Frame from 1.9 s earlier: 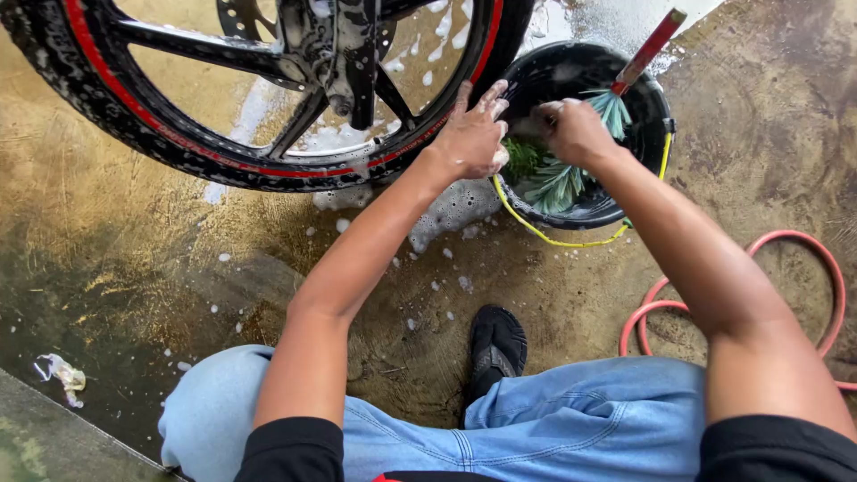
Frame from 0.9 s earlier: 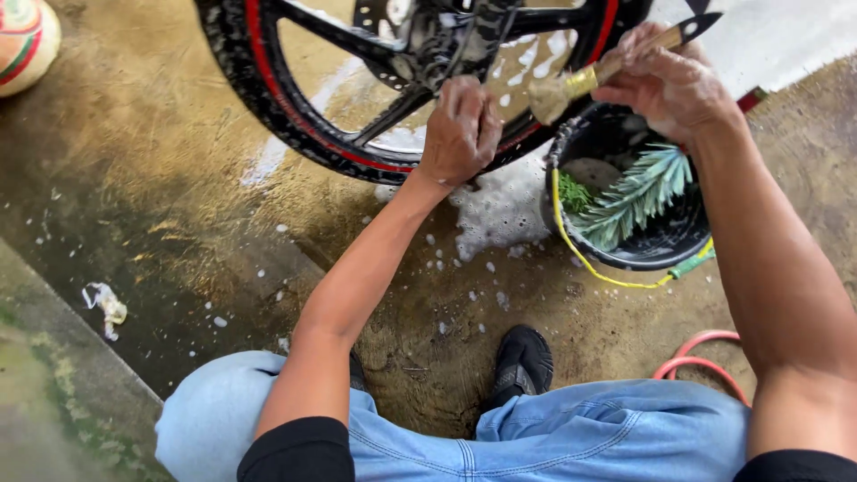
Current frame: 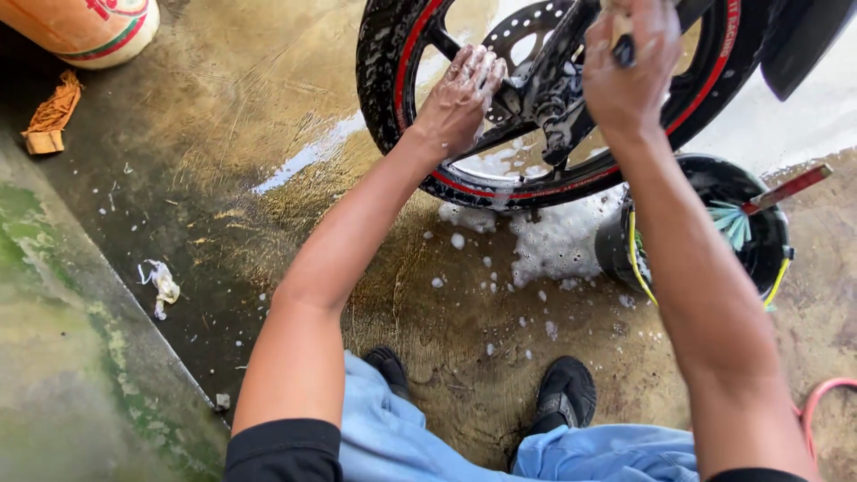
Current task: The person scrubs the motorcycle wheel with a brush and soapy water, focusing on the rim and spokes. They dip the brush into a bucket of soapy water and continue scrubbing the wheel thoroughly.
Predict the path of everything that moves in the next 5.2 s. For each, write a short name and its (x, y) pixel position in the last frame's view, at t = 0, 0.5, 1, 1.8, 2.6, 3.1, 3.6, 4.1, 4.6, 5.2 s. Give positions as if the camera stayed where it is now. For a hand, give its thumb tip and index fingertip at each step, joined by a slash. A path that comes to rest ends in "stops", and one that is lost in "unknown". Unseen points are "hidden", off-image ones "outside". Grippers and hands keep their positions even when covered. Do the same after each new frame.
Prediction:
small wooden-handled paintbrush: (621, 36) (589, 65) (570, 79) (610, 74) (598, 65) (568, 100) (607, 84) (595, 88) (609, 80) (514, 244)
black motorcycle wheel with red rim stripe: (556, 74) (545, 74) (540, 81) (565, 86) (570, 90) (587, 97) (582, 100) (584, 100) (590, 103) (573, 102)
left hand: (464, 106)/(498, 64) (468, 106)/(498, 60) (479, 112)/(499, 55) (476, 101)/(498, 68) (450, 109)/(488, 72) (458, 100)/(497, 68) (456, 104)/(502, 64) (458, 103)/(503, 65) (461, 108)/(505, 67) (461, 133)/(509, 92)
right hand: (605, 13)/outside (583, 51)/(592, 49) (554, 88)/(544, 82) (603, 69)/(593, 67) (593, 64)/(584, 61) (561, 104)/(561, 100) (602, 92)/(602, 83) (590, 88)/(587, 87) (600, 83)/(595, 83) (556, 142)/(555, 129)

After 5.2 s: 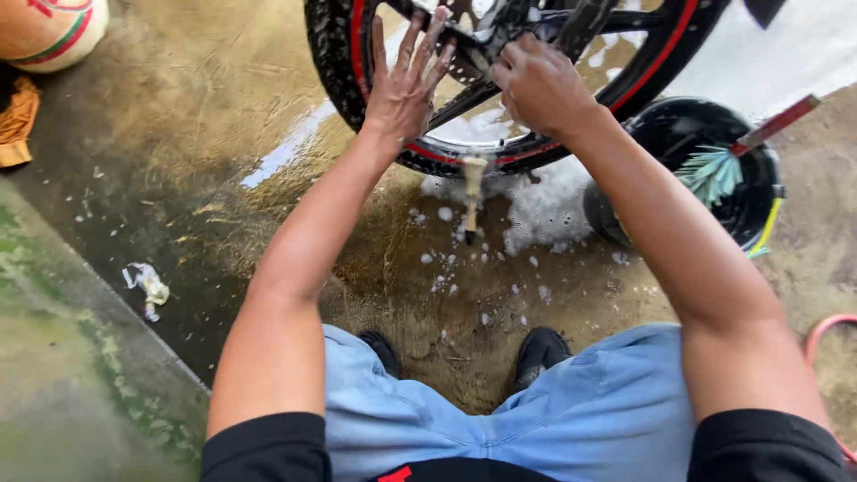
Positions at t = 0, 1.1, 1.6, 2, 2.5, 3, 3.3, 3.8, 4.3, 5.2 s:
small wooden-handled paintbrush: (473, 195) (481, 157) (506, 73) (457, 61) (448, 60) (425, 49) (478, 76) (469, 69) (462, 59) (473, 63)
black motorcycle wheel with red rim stripe: (516, 40) (541, 35) (534, 27) (529, 31) (529, 33) (527, 27) (529, 27) stops
left hand: (413, 85)/(457, 37) (422, 105)/(443, 60) (378, 60)/(405, 9) (367, 53)/(391, 1) (369, 60)/(390, 10) (376, 57)/(384, 4) (369, 60)/(388, 8) stops
right hand: (506, 87)/(504, 72) (473, 165)/(466, 151) (507, 84)/(497, 67) (456, 68)/(439, 51) (452, 60)/(423, 44) (428, 49)/(397, 29) (471, 72)/(467, 61) (470, 74)/(465, 64) (458, 63)/(447, 49) (459, 64)/(450, 59)

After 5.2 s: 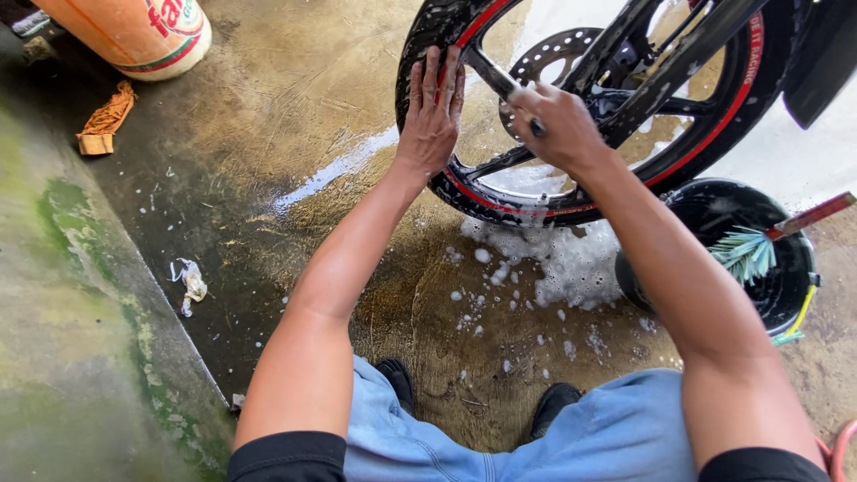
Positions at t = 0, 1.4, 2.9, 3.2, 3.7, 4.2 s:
small wooden-handled paintbrush: (530, 115) (500, 103) (534, 122) (543, 128) (565, 107) (573, 84)
left hand: (440, 106)/(464, 63) (451, 106)/(464, 62) (446, 114)/(445, 59) (409, 116)/(445, 53) (436, 38)/outside (429, 75)/(476, 24)
right hand: (517, 114)/(509, 110) (492, 95)/(486, 72) (528, 125)/(516, 107) (533, 128)/(526, 108) (551, 116)/(555, 111) (553, 83)/(552, 69)

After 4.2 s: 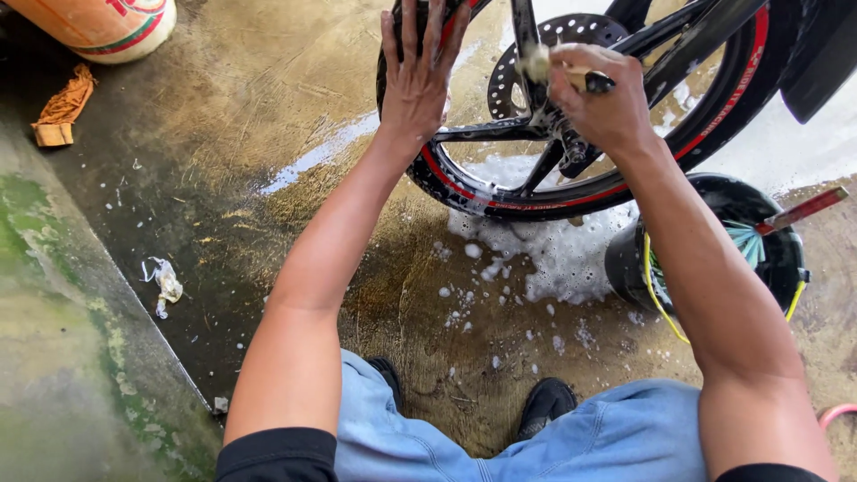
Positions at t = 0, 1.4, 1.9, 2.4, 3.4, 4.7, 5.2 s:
small wooden-handled paintbrush: (569, 74) (547, 36) (537, 42) (538, 57) (570, 27) (560, 60) (551, 86)
left hand: (416, 64)/(466, 8) (417, 62)/(460, 5) (415, 65)/(459, 8) (406, 78)/(460, 11) (409, 74)/(462, 12) (420, 65)/(463, 13) (424, 90)/(476, 49)
right hand: (549, 73)/(548, 58) (528, 33)/outside (518, 35)/outside (530, 52)/(518, 23) (548, 20)/outside (544, 62)/(536, 47) (539, 93)/(544, 90)

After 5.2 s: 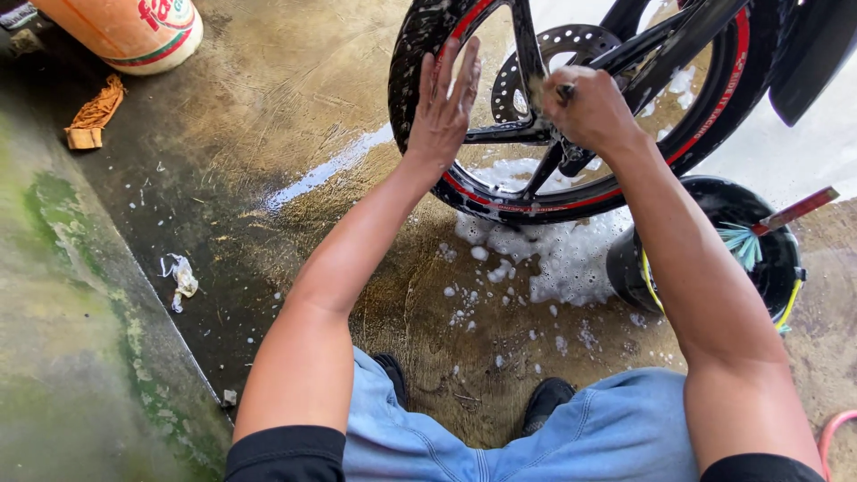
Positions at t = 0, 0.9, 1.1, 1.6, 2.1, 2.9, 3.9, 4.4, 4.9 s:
small wooden-handled paintbrush: (553, 91) (564, 108) (573, 112) (565, 118) (545, 134) (544, 111) (553, 109) (556, 106) (559, 101)
left hand: (431, 94)/(481, 56) (464, 158)/(487, 114) (469, 152)/(484, 115) (470, 151)/(487, 122) (478, 160)/(484, 128) (465, 144)/(481, 119) (428, 100)/(408, 55) (431, 112)/(371, 58) unknown
right hand: (541, 97)/(546, 95) (558, 99)/(560, 110) (566, 107)/(562, 96) (565, 111)/(572, 100) (540, 131)/(537, 120) (537, 119)/(531, 111) (543, 119)/(536, 109) (542, 117)/(535, 107) (552, 104)/(545, 102)

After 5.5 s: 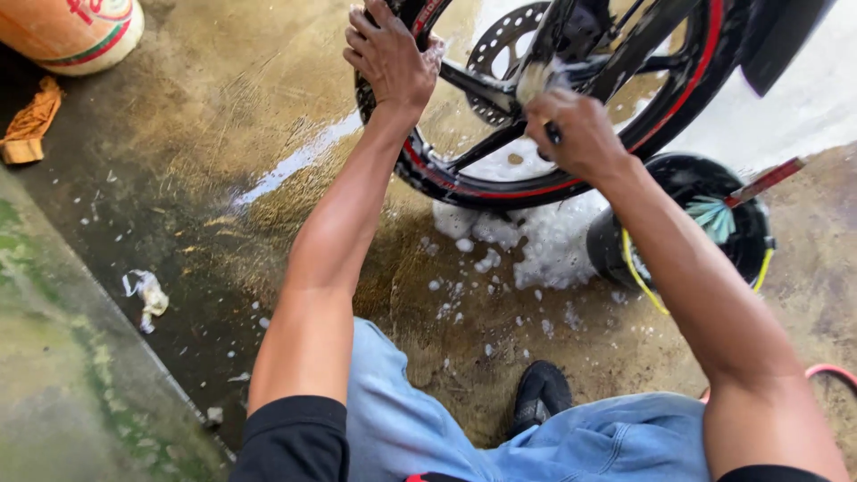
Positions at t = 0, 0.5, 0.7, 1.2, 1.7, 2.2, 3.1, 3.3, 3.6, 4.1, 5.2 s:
small wooden-handled paintbrush: (542, 107) (575, 80) (556, 96) (547, 108) (590, 78) (655, 32) (590, 65) (639, 46) (609, 54) (577, 80) (581, 80)
left hand: (440, 47)/outside (458, 23)/outside (423, 69)/(460, 15) (410, 89)/(470, 43) (413, 89)/(478, 46) (421, 91)/(486, 46) (430, 93)/(486, 50) (432, 94)/(486, 48) (432, 95)/(481, 47) (421, 99)/(481, 45) (422, 98)/(484, 50)
right hand: (539, 115)/(536, 112) (560, 90)/(556, 102) (550, 100)/(544, 93) (543, 103)/(535, 92) (578, 66)/(571, 58) (636, 10)/(629, 10) (587, 63)/(576, 69) (622, 23)/(618, 22) (594, 57)/(587, 58) (574, 75)/(567, 77) (574, 82)/(568, 84)

